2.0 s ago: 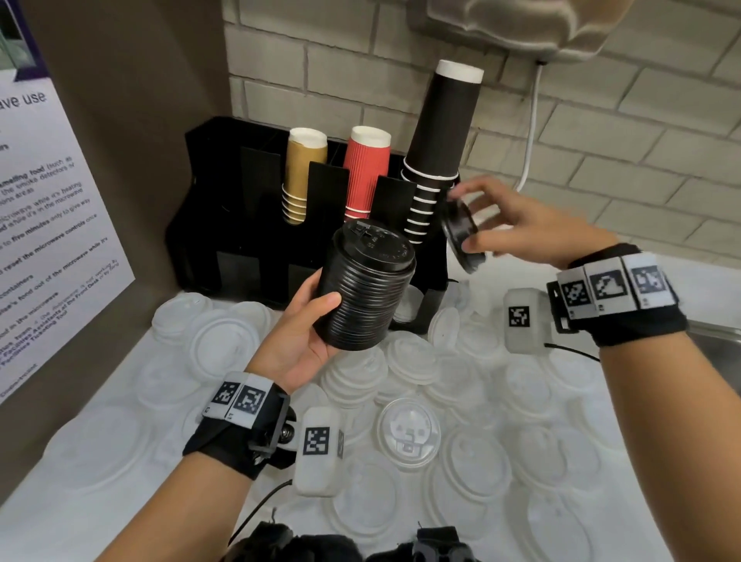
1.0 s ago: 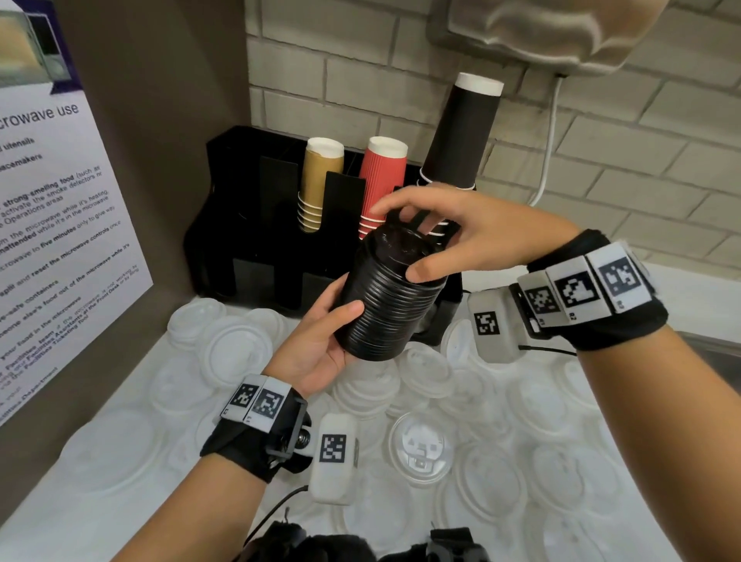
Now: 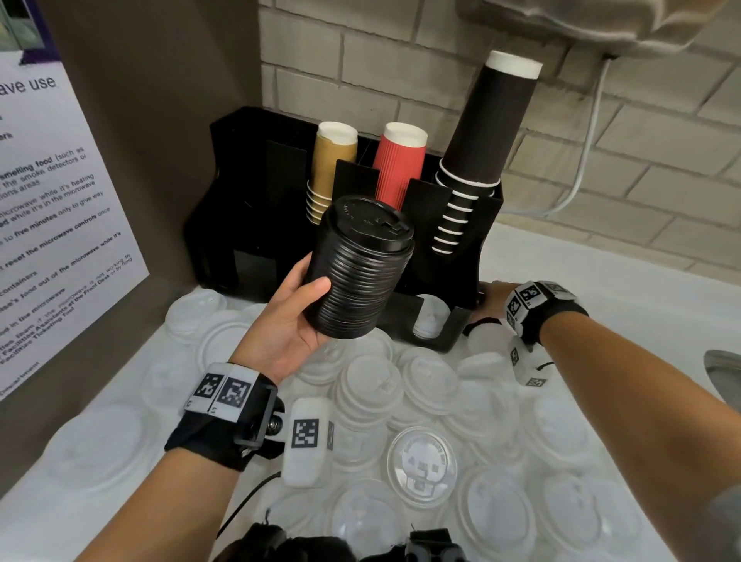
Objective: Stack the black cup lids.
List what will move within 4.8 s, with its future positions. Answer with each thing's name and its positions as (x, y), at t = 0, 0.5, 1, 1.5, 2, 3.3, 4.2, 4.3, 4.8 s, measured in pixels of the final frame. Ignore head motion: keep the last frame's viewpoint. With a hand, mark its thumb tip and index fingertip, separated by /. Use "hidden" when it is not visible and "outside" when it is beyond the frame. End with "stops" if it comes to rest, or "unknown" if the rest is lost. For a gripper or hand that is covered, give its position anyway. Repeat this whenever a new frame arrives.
stack of black cup lids: (359, 268) (361, 269) (365, 268) (377, 295) (374, 327) (179, 199) (112, 130) (102, 121) (124, 178)
black cup lid: (370, 222) (373, 223) (378, 222) (392, 246) hidden hidden hidden hidden hidden
black cup lid: hidden (473, 322) (506, 278) (466, 247) (397, 277) (181, 107) (91, 10) outside (113, 75)
left hand: (328, 281)/(335, 252) (327, 284)/(334, 254) (334, 281)/(341, 252) (348, 311)/(356, 276) (338, 340)/(347, 297) (126, 217)/(172, 195) unknown
right hand: (463, 316)/(468, 290) (465, 348)/(459, 314) (497, 275)/(498, 240) (469, 254)/(453, 196) (390, 297)/(349, 246) (212, 444)/(194, 384) unknown

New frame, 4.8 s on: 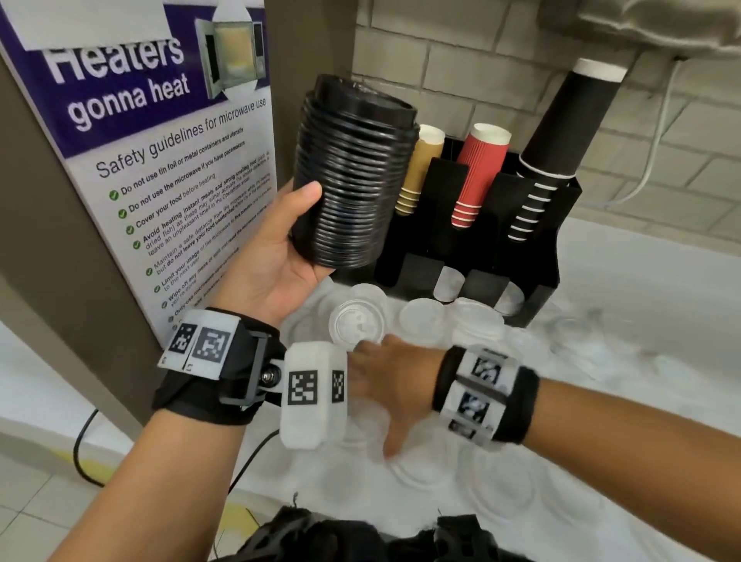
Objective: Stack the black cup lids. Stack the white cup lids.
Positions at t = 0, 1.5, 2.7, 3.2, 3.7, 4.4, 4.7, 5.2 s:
stack of black cup lids: (353, 172) (329, 194) (371, 246) (297, 330) (273, 366) (283, 370) (262, 337) (262, 337)
black cup lid: (365, 99) (335, 122) (369, 185) (292, 282) (271, 326) (276, 330) (271, 327) (262, 321)
left hand: (321, 187)/(344, 173) (298, 209)/(313, 194) (390, 295)/(352, 161) (299, 350)/(273, 296) (270, 374)/(250, 344) (293, 364)/(269, 333) (377, 308)/(353, 282) (406, 295)/(394, 278)
right hand: (383, 452)/(323, 392) (327, 370)/(292, 355) (392, 298)/(385, 241) (321, 374)/(304, 315) (300, 394)/(282, 351) (329, 359)/(319, 326) (449, 222)/(446, 223) (439, 273)/(445, 263)

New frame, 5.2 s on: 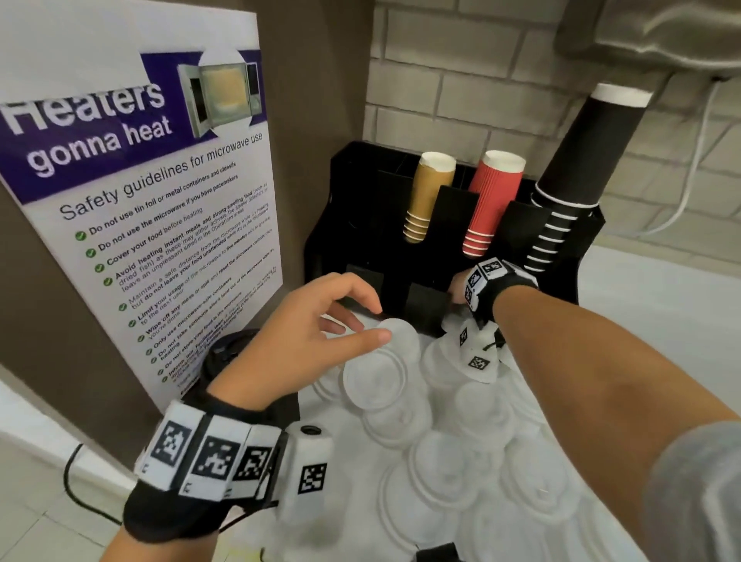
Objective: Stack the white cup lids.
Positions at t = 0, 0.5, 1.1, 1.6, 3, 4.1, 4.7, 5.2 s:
stack of white cup lids: hidden (459, 304) (401, 315) (391, 335) (333, 322) (382, 365) (387, 351) (384, 344)
white cup lid: hidden hidden hidden hidden (441, 374) (411, 347) (395, 348) (390, 343)
left hand: (392, 335)/(381, 316) (395, 320)/(382, 302) (364, 248)/(412, 258) (374, 287)/(408, 269) (316, 278)/(343, 275) (387, 307)/(437, 315) (382, 307)/(406, 299) (380, 305)/(399, 300)
right hand: (449, 303)/(456, 293) (451, 287)/(465, 274) (439, 319)/(403, 276) (389, 364)/(404, 285) (420, 411)/(408, 350) (412, 389)/(399, 304) (409, 403)/(412, 316) outside/(458, 512)

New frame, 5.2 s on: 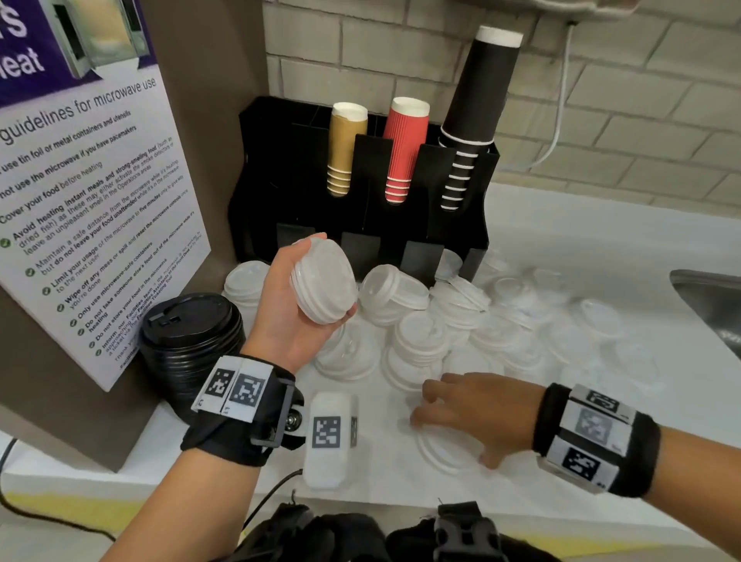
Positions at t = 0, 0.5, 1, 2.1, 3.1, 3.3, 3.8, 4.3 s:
stack of white cup lids: (323, 280) (321, 280) (313, 281) (243, 211) (242, 224) (245, 226) (259, 242) (299, 266)
white cup lid: (450, 440) (385, 273) (324, 271) (246, 195) (246, 215) (249, 218) (261, 233) hidden
white cup lid: hidden hidden hidden (378, 270) (420, 284) (420, 284) (420, 284) hidden
white cup lid: hidden hidden hidden (344, 347) (344, 347) (344, 347) (337, 329) (321, 260)
left hand: (313, 243)/(331, 240) (307, 240)/(331, 230) (299, 237)/(327, 234) (219, 175)/(250, 172) (223, 182)/(250, 186) (226, 186)/(254, 187) (244, 202)/(273, 207) (295, 228)/(313, 219)
right hand: (483, 459)/(410, 415) (393, 308)/(379, 233) (336, 310)/(317, 232) (406, 262)/(393, 254) (343, 308)/(340, 260) (336, 347)/(338, 305) (333, 356)/(326, 307) (321, 289)/(317, 221)

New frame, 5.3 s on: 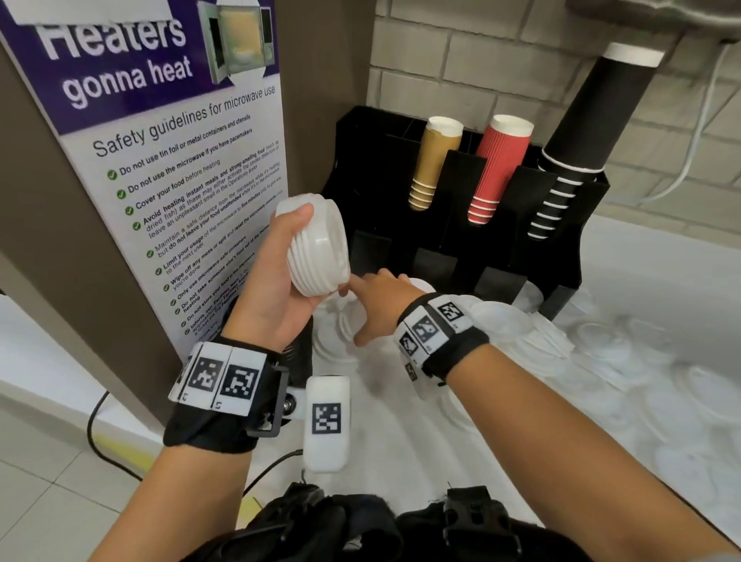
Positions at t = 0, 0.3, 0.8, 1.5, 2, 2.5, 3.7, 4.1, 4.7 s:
stack of white cup lids: (315, 246) (314, 240) (307, 243) (342, 261) (333, 254) (305, 230) (310, 218) (336, 239) (379, 268)
white cup lid: hidden hidden (342, 308) (371, 262) (354, 253) (324, 227) (329, 213) (358, 234) hidden
white cup lid: hidden hidden hidden hidden hidden hidden (325, 295) (404, 235) (404, 268)
left hand: (308, 211)/(326, 207) (307, 205)/(326, 200) (295, 209)/(322, 206) (344, 227)/(351, 211) (335, 221)/(337, 208) (300, 197)/(307, 188) (304, 187)/(321, 181) (335, 207)/(344, 195) (387, 241)/(389, 217)
right hand: (350, 343)/(341, 292) (365, 347)/(354, 293) (340, 331)/(325, 282) (369, 279)/(371, 215) (361, 263)/(367, 196) (319, 313)/(310, 270) (328, 311)/(314, 274) (396, 247)/(402, 199) (403, 283)/(405, 224)

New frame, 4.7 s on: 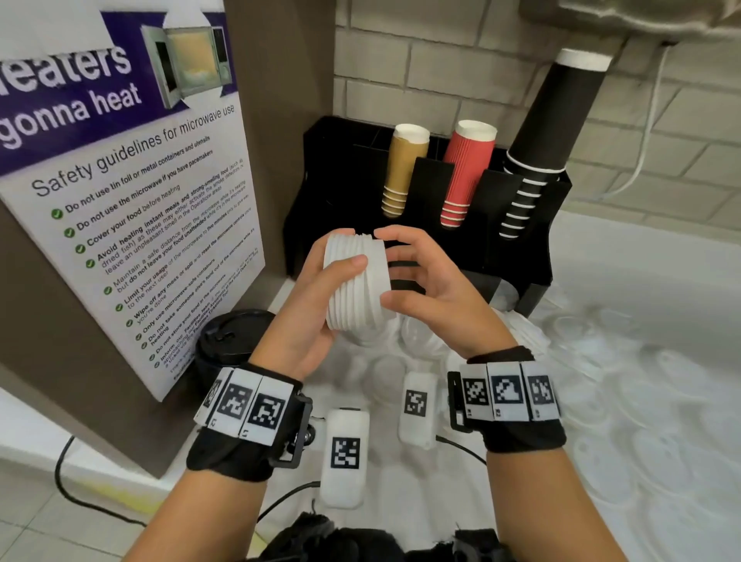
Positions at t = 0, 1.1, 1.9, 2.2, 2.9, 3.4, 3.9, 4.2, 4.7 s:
stack of white cup lids: (353, 283) (304, 267) (304, 262) (297, 262) (304, 266) (357, 282) (390, 304) (399, 303) (398, 297)
white cup lid: (377, 282) (329, 263) (329, 259) (324, 258) (331, 262) hidden hidden hidden hidden
white cup lid: hidden (359, 312) (358, 329) (326, 370) (326, 370) (326, 370) hidden hidden hidden
white cup lid: hidden hidden hidden hidden (366, 325) (418, 274) (422, 303) (423, 303) (422, 297)
left hand: (358, 256)/(360, 230) (300, 242)/(303, 219) (297, 238)/(303, 217) (298, 237)/(298, 216) (297, 242)/(305, 220) (360, 261)/(355, 234) (398, 287)/(394, 254) (408, 286)/(403, 252) (411, 285)/(402, 249)
right hand: (378, 297)/(375, 238) (379, 341)/(351, 294) (388, 350)/(349, 304) (369, 342)/(344, 291) (381, 343)/(356, 303) (415, 282)/(428, 236) (421, 317)/(425, 258) (421, 319)/(425, 259) (421, 317)/(420, 253)

